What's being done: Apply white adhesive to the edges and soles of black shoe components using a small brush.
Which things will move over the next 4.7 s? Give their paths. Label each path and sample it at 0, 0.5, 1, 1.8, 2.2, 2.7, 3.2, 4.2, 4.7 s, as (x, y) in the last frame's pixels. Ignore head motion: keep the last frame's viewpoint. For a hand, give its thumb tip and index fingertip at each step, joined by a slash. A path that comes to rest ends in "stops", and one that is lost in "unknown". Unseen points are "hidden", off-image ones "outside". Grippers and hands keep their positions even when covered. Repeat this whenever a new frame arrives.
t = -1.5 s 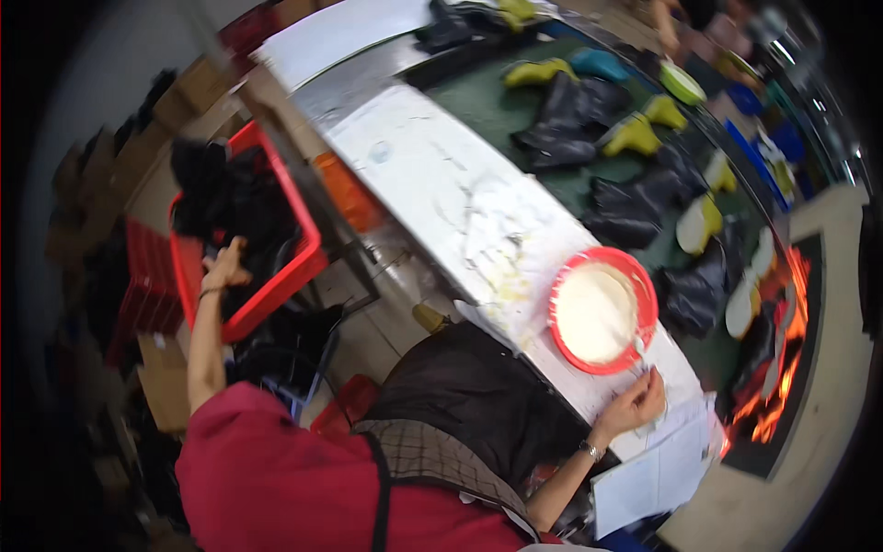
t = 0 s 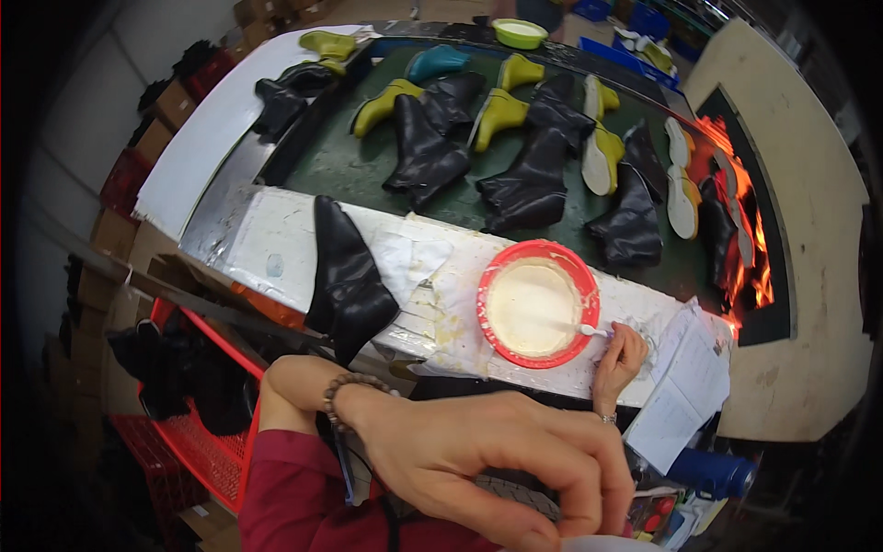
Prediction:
white and purple toothbrush: (602, 333) (597, 342) (589, 360) (593, 338) (608, 323) (565, 316) (582, 317) (561, 317) (587, 310)
black leather boot upper: (345, 283) (345, 283) (345, 283) (345, 283) (345, 283) (354, 286) (406, 349) (392, 269) (397, 271)
black leather boot upper: (453, 99) (453, 99) (441, 88) (472, 98) stops
black leather boot upper: (424, 155) (424, 155) (424, 155) (438, 163) (450, 165) stops
left hand: outside (498, 106)/(503, 98) (461, 105)/(466, 92) (419, 164)/(424, 126) (335, 201)/(305, 166) (347, 237)/(299, 197) (441, 310)/(443, 293) (402, 228)/(380, 183) (358, 323)/(377, 256)
right hand: (620, 332)/(616, 327) (618, 338)/(614, 334) (618, 345)/(610, 346) (616, 333)/(608, 324) (617, 339)/(621, 325) (574, 319)/(575, 313) (592, 329)/(597, 317) (571, 316)/(573, 312) (591, 323)/(596, 316)

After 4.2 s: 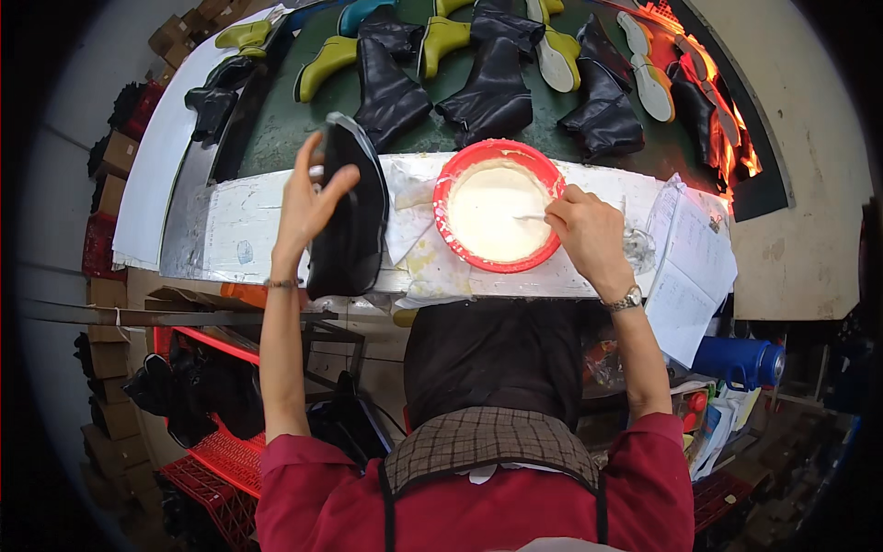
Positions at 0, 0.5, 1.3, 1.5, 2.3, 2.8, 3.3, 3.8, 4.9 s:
white and purple toothbrush: (541, 218) (566, 204) (586, 227) (586, 227) (576, 220) (566, 179) (520, 229) (492, 270) (560, 196)
black leather boot upper: (349, 214) (362, 217) (381, 162) (371, 178) (401, 188) (457, 235) (429, 168) (413, 153) (403, 229)
left hand: (353, 173)/(322, 138) (342, 282)/(339, 209) (366, 259)/(337, 214) (365, 273)/(315, 210) (383, 260)/(365, 230) (398, 289)/(385, 245) (407, 242)/(364, 191) (385, 208)/(346, 169) (311, 302)/(340, 247)
right hand: (553, 217)/(554, 212) (576, 219)/(579, 211) (347, 309)/(358, 228) (367, 298)/(363, 271) (583, 238)/(584, 218) (562, 191)/(564, 174) (532, 248)/(532, 222) (513, 286)/(509, 262) (568, 209)/(568, 189)

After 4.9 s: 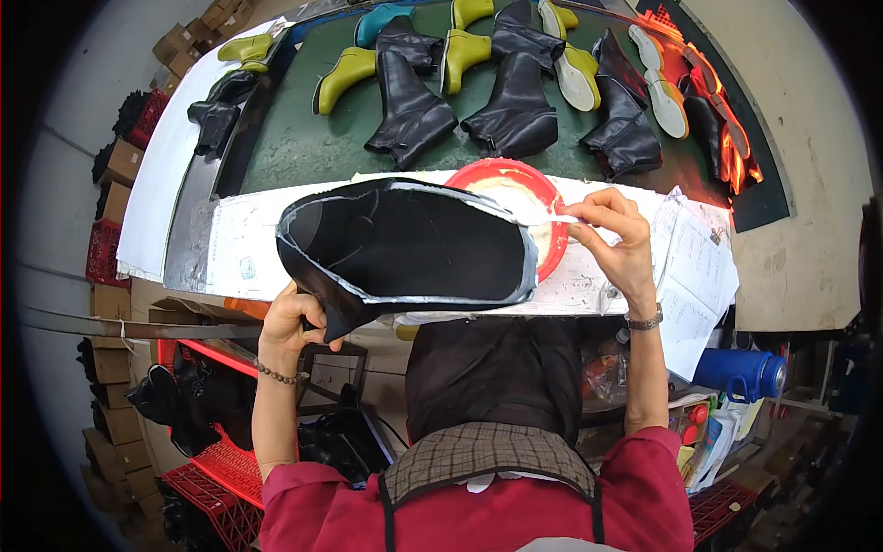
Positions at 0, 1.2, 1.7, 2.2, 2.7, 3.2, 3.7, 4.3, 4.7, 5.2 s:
white and purple toothbrush: (559, 218) (606, 176) (610, 206) (597, 206) (590, 206) (590, 210) (590, 204) (563, 215) (548, 234) (565, 219)
black leather boot upper: (403, 251) (303, 187) (321, 115) stops
black leather boot upper: hidden hidden hidden (162, 411) (164, 397) (172, 423) (164, 392) (333, 232) (349, 243) (353, 283)
left hand: (313, 322)/(341, 268) (285, 259)/(286, 225) (316, 161)/(304, 133) (189, 358)/(169, 339) (184, 409)/(165, 406) (184, 443)/(177, 449) (153, 413)/(152, 400) (330, 260)/(344, 228) (382, 235)/(365, 180) (384, 240)/(384, 231)
right hand: (567, 230)/(567, 210) (603, 181)/(593, 187) (605, 214)/(595, 219) (603, 212)/(589, 215) (597, 213)/(585, 215) (592, 220)/(583, 224) (595, 214)/(584, 216) (590, 221)/(586, 209) (565, 240)/(565, 230) (586, 228)/(586, 218)

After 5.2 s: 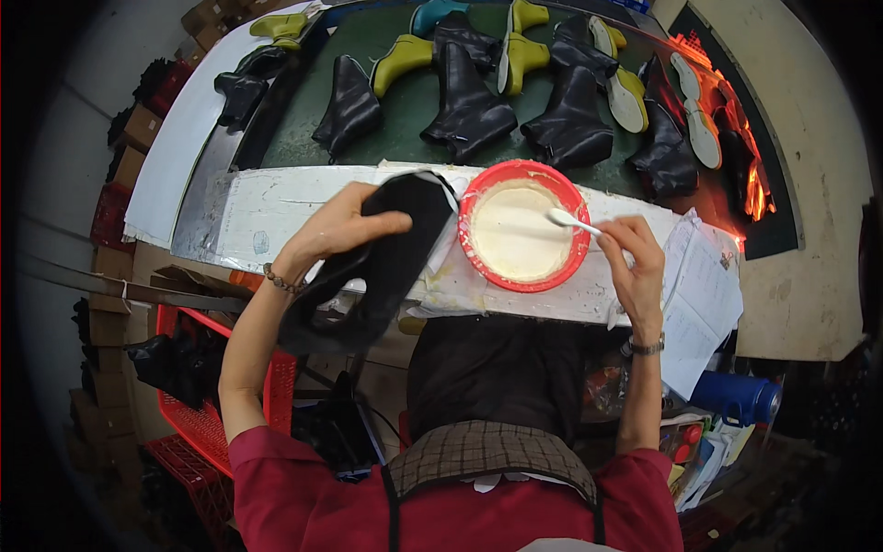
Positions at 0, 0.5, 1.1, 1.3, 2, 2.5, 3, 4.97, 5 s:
white and purple toothbrush: (582, 225) (514, 235) (569, 231) (589, 228) (559, 228) (540, 217) (517, 234) (500, 205) (496, 205)
black leather boot upper: (373, 262) (402, 273) (375, 220) (376, 229) (386, 203) (449, 223) (450, 198) (466, 291) (471, 294)
left hand: (405, 225)/(404, 218) (426, 218)/(423, 215) (384, 250)/(349, 170) (365, 310)/(357, 215) (378, 270)/(350, 212) (415, 299)/(398, 244) (417, 264)/(406, 199) (363, 334)/(418, 306) (366, 336)/(422, 310)
right hand: (602, 236)/(603, 226) (530, 243)/(529, 229) (581, 241)/(584, 236) (601, 239)/(605, 231) (574, 243)/(577, 233) (556, 227)/(558, 220) (539, 241)/(544, 228) (523, 207)/(518, 193) (519, 206)/(513, 192)

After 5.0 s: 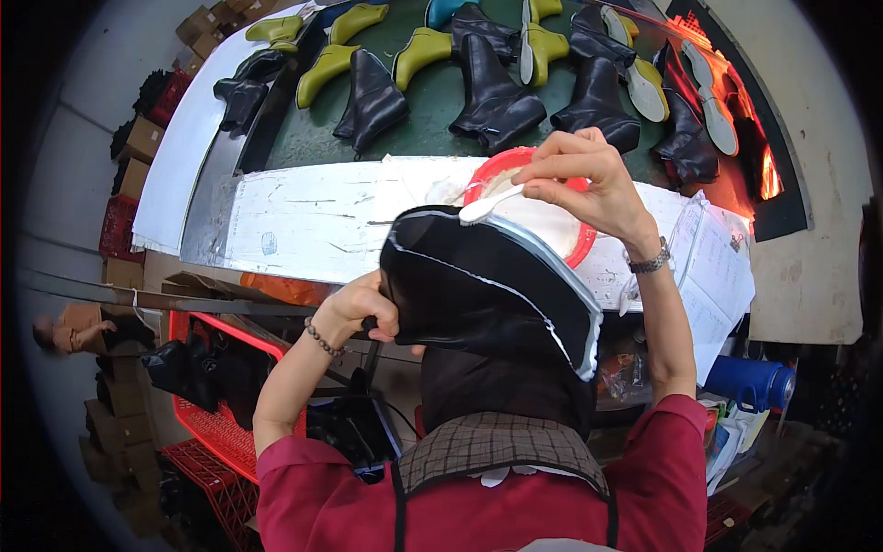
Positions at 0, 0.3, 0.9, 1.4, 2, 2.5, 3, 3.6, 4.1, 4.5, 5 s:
white and purple toothbrush: (508, 195) (488, 163) (623, 201) (630, 208) (619, 193) (606, 199) (612, 195) (616, 194) (584, 207) (570, 228) (554, 210)
black leather boot upper: (486, 286) (464, 255) (349, 51) (405, 25) stops
black leather boot upper: hidden hidden hidden hidden (235, 365) (237, 382) (188, 347) (337, 233) (347, 231) (400, 259) (443, 283)
left hand: (382, 332)/(437, 304) (384, 320)/(423, 285) (339, 72)/(338, 75) (383, 34)/(370, 29) (238, 356)/(223, 345) (243, 404)/(221, 393) (157, 346)/(136, 345) (306, 247)/(311, 237) (340, 190)/(282, 162) (395, 221)/(391, 215) (452, 246)/(448, 243)
right hand: (531, 194)/(525, 180) (525, 164)/(517, 154) (622, 217)/(617, 215) (630, 225)/(625, 223) (619, 216)/(615, 210) (606, 219)/(604, 212) (611, 215)/(608, 209) (615, 214)/(610, 206) (602, 221)/(601, 209) (594, 237)/(597, 232) (573, 217)/(574, 204)

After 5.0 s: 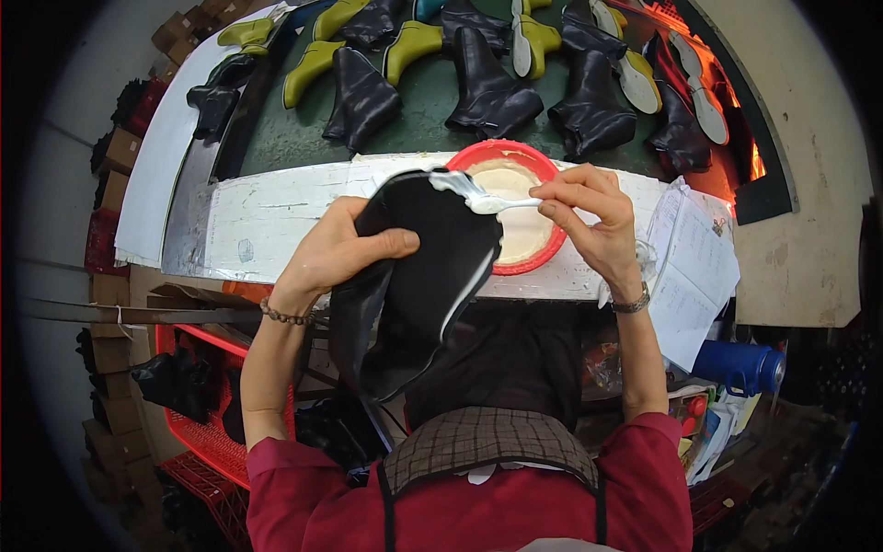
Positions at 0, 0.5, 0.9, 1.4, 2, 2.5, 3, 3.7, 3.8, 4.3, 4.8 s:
white and purple toothbrush: (521, 203) (486, 201) (471, 178) (539, 207) (573, 206) (500, 221) (525, 182) (502, 266) (519, 218) (509, 191) (499, 188)
black leather boot upper: (411, 283) (394, 296) (387, 289) (342, 215) (340, 202) (407, 210) (417, 192) (413, 158) (381, 169) (405, 254) (434, 272)
left hand: (417, 246)/(414, 242) (402, 263)/(402, 253) (399, 255)/(397, 242) (351, 181)/(338, 166) (328, 264)/(313, 206) (377, 278)/(356, 233) (399, 274)/(351, 213) (385, 215)/(349, 175) (359, 227)/(303, 185) (318, 310)/(326, 254) (335, 324)/(360, 261)
right hand: (542, 210)/(541, 196) (519, 203)/(513, 190) (502, 178)/(491, 162) (554, 203)/(558, 200) (582, 219)/(586, 214) (521, 226)/(521, 215) (547, 194)/(550, 175) (523, 277)/(521, 265) (543, 226)/(542, 222) (539, 196)/(538, 178) (528, 190)/(522, 181)

